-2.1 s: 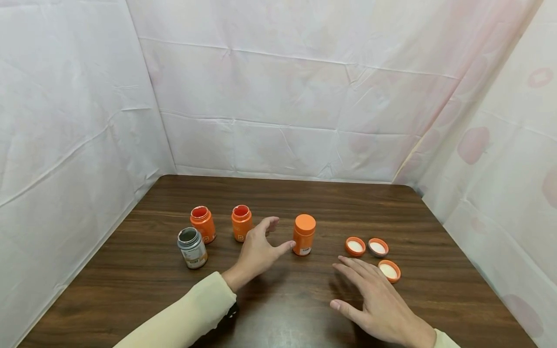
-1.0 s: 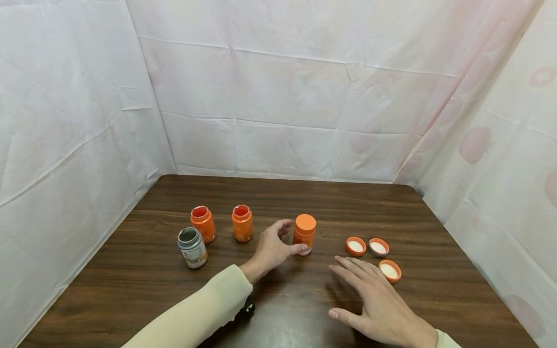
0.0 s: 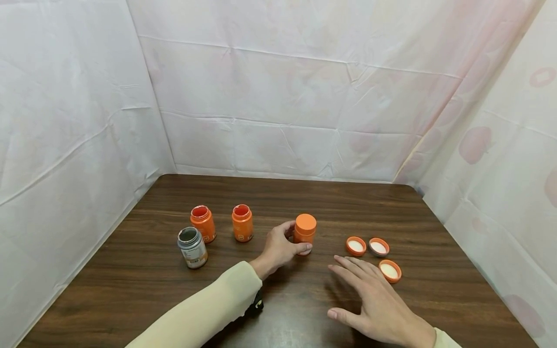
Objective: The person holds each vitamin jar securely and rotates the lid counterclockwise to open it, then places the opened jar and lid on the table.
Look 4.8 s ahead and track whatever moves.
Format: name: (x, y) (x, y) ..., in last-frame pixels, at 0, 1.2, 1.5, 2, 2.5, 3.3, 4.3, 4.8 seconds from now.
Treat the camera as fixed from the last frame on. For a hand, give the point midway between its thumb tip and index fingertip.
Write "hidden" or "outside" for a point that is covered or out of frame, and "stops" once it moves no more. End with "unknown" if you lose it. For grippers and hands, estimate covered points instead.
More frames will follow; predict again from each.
orange vitamin jar: (304, 239) (297, 241) (293, 243) (290, 248) (288, 253) (287, 260) (291, 269) (293, 272)
orange screw lid: (305, 223) (303, 225) (301, 228) (300, 234) (299, 241) (301, 250) (307, 260) (311, 265)
left hand: (305, 234) (301, 237) (298, 240) (296, 247) (293, 252) (292, 262) (298, 272) (301, 276)
right hand: (329, 292) (331, 286) (330, 285) (330, 282) (329, 276) (325, 268) (313, 263) (310, 263)

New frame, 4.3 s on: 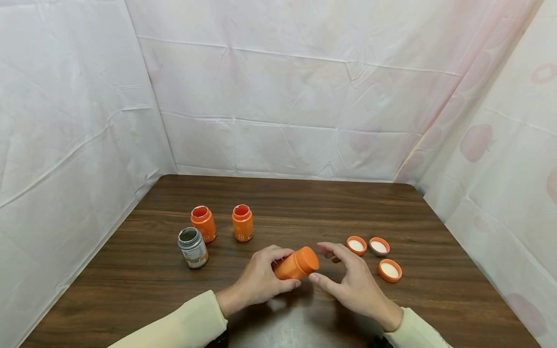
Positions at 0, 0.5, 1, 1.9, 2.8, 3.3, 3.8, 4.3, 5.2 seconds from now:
orange screw lid: (307, 260) (311, 265) (312, 268) stops
left hand: (298, 271) (301, 276) (303, 279) (304, 280) stops
right hand: (313, 262) (309, 263) (309, 266) (308, 270) stops

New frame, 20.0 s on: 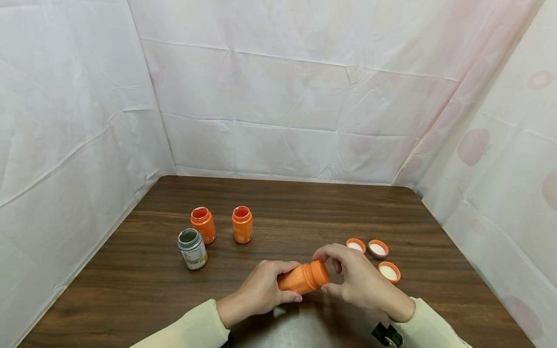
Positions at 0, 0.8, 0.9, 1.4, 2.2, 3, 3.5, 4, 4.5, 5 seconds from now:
orange vitamin jar: (297, 279) (299, 278) (299, 278) (299, 278) (298, 276) (296, 274) (294, 272) (290, 269) stops
orange screw lid: (320, 273) (327, 270) (328, 270) (331, 267) (334, 267) (340, 264) (346, 265) (354, 265) (358, 266) (360, 269)
left hand: (304, 290) (304, 288) (304, 287) (304, 287) (303, 288) (299, 281) (298, 279) (293, 274) stops
right hand: (318, 279) (325, 277) (327, 276) (330, 273) (334, 273) (341, 270) (349, 270) (356, 268) (359, 269) (363, 274)

